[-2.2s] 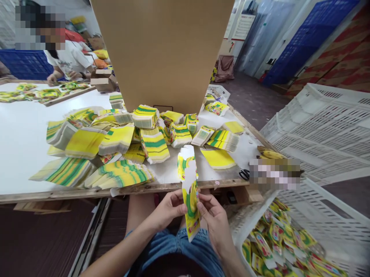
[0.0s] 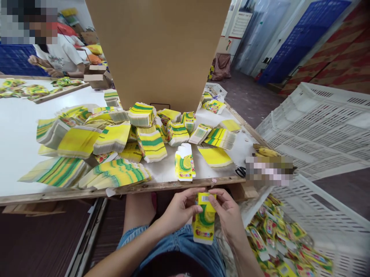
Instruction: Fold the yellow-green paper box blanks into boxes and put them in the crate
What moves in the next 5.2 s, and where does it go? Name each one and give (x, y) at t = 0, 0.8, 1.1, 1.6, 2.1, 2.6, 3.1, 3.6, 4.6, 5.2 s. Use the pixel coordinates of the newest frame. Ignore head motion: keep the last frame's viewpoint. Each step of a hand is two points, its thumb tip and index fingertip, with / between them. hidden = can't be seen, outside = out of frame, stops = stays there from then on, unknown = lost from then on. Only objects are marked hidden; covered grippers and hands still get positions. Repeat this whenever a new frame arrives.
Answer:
yellow-green paper box: (185, 163) (184, 163) (193, 173) (194, 201) (188, 197) (185, 204) (186, 210) (181, 209) (184, 210) (206, 215)
left hand: (207, 210)/(206, 190) (184, 179)/(187, 174) (181, 188)/(190, 183) (195, 213)/(204, 191) (192, 203)/(195, 195) (188, 199)/(188, 198) (183, 210)/(185, 190) (181, 206)/(180, 184) (185, 205)/(186, 185) (194, 205)/(195, 186)
right hand: (209, 196)/(209, 193) (242, 199)/(239, 196) (207, 184)/(200, 183) (203, 204)/(201, 202) (193, 206)/(191, 206) (189, 200)/(189, 202) (196, 204)/(192, 193) (196, 197)/(191, 191) (186, 201)/(190, 189) (215, 199)/(213, 195)

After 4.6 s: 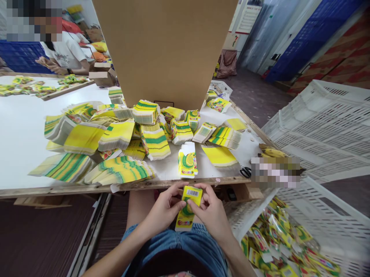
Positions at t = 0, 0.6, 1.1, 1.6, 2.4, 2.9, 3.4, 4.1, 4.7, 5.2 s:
yellow-green paper box: (188, 209) (210, 215) hidden hidden hidden hidden hidden hidden hidden hidden
yellow-green paper box: (187, 161) (187, 161) (190, 162) (207, 192) (194, 197) (194, 193) (199, 217) (194, 211) (256, 196) hidden
yellow-green paper box: hidden hidden hidden (190, 158) (190, 158) (190, 158) (190, 158) (190, 158) (190, 158) (213, 181)
left hand: (189, 204)/(190, 183) (198, 204)/(199, 185) (186, 178)/(188, 174) (190, 203)/(195, 188) (192, 193)/(197, 190) (190, 200)/(184, 179) (193, 220)/(190, 199) (195, 210)/(197, 187) (197, 191)/(197, 172) (195, 210)/(205, 204)
right hand: (190, 200)/(194, 188) (220, 199)/(217, 195) (215, 195)/(211, 195) (207, 198)/(204, 195) (194, 201)/(193, 202) (198, 198)/(203, 184) (201, 200)/(199, 198) (195, 200)/(194, 187) (242, 199)/(241, 193) (210, 190)/(205, 188)

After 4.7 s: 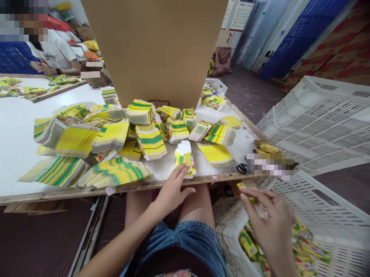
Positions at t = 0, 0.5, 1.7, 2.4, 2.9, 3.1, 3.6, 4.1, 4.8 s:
yellow-green paper box: (184, 159) (203, 180) (190, 219) (188, 211) (264, 205) hidden hidden hidden hidden
yellow-green paper box: hidden (183, 160) (183, 160) (183, 160) (183, 160) (183, 159) (195, 198) (186, 198) (191, 218)
left hand: (193, 190)/(192, 171) (190, 209)/(201, 202) (190, 220)/(187, 197) (190, 210)/(191, 187) (194, 188)/(193, 171) (183, 175)/(187, 175) (190, 199)/(196, 183) (189, 196)/(192, 192) (190, 216)/(189, 187)
right hand: (236, 195)/(236, 190) (205, 188)/(201, 186) (197, 201)/(195, 205) (191, 199)/(191, 189) (244, 197)/(248, 191) (228, 194)/(226, 191) (203, 200)/(204, 193) (192, 202)/(191, 203) (200, 196)/(198, 199)

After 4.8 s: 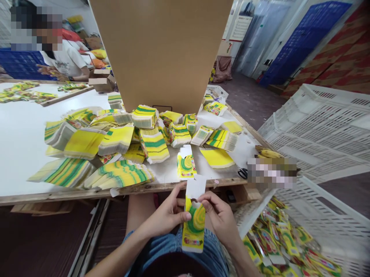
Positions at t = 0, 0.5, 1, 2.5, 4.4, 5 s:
yellow-green paper box: (195, 219) (192, 216) (215, 220) hidden hidden hidden
yellow-green paper box: (186, 163) (186, 163) (186, 163) (188, 197) (268, 209) hidden
yellow-green paper box: hidden hidden hidden (186, 160) (186, 160) (203, 182)
left hand: (194, 217)/(192, 189) (195, 212)/(196, 194) (217, 218)/(214, 195) (189, 194)/(195, 192) (195, 188)/(196, 173) (188, 201)/(199, 199)
right hand: (204, 199)/(201, 201) (193, 203)/(194, 193) (220, 204)/(217, 199) (193, 203)/(191, 198) (249, 199)/(252, 194) (208, 188)/(205, 187)

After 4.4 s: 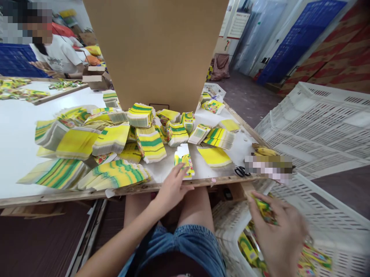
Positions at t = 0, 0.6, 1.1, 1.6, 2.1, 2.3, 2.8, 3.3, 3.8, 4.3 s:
yellow-green paper box: (183, 161) (199, 182) (187, 203) (187, 198) (187, 202) (190, 215) (190, 211) (190, 209) (195, 214) hidden
left hand: (192, 188)/(193, 172) (185, 200)/(196, 198) (186, 202)/(196, 191) (186, 197)/(180, 178) (188, 209)/(186, 182) (189, 219)/(187, 198) (190, 210)/(186, 185) (190, 206)/(188, 189) (196, 208)/(196, 193) (185, 183)/(189, 176)
right hand: (246, 198)/(248, 192) (205, 187)/(202, 186) (193, 201)/(191, 197) (192, 200)/(196, 190) (196, 200)/(198, 186) (199, 200)/(196, 203) (209, 193)/(203, 190) (192, 196)/(193, 186) (198, 195)/(196, 192) (243, 197)/(245, 192)

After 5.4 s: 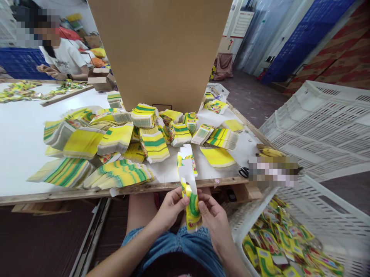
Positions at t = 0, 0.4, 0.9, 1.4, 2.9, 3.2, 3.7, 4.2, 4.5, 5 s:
yellow-green paper box: (190, 199) (191, 197) (194, 220) (192, 214) hidden hidden hidden hidden hidden hidden
yellow-green paper box: (186, 158) (186, 158) (186, 158) (186, 158) (210, 187) (196, 203) (190, 200) (192, 219) (191, 216) (193, 214)
left hand: (192, 200)/(199, 193) (190, 195)/(186, 182) (192, 214)/(191, 189) (193, 210)/(197, 192) (193, 208)/(200, 199) (193, 203)/(203, 191) (192, 196)/(188, 186) (191, 212)/(189, 194) (192, 210)/(192, 191) (194, 207)/(193, 190)
right hand: (198, 201)/(196, 198) (195, 200)/(198, 196) (202, 200)/(198, 207) (197, 203)/(195, 190) (209, 195)/(205, 191) (201, 202)/(201, 197) (195, 201)/(196, 201) (199, 202)/(197, 207) (208, 193)/(203, 186) (194, 200)/(194, 190)

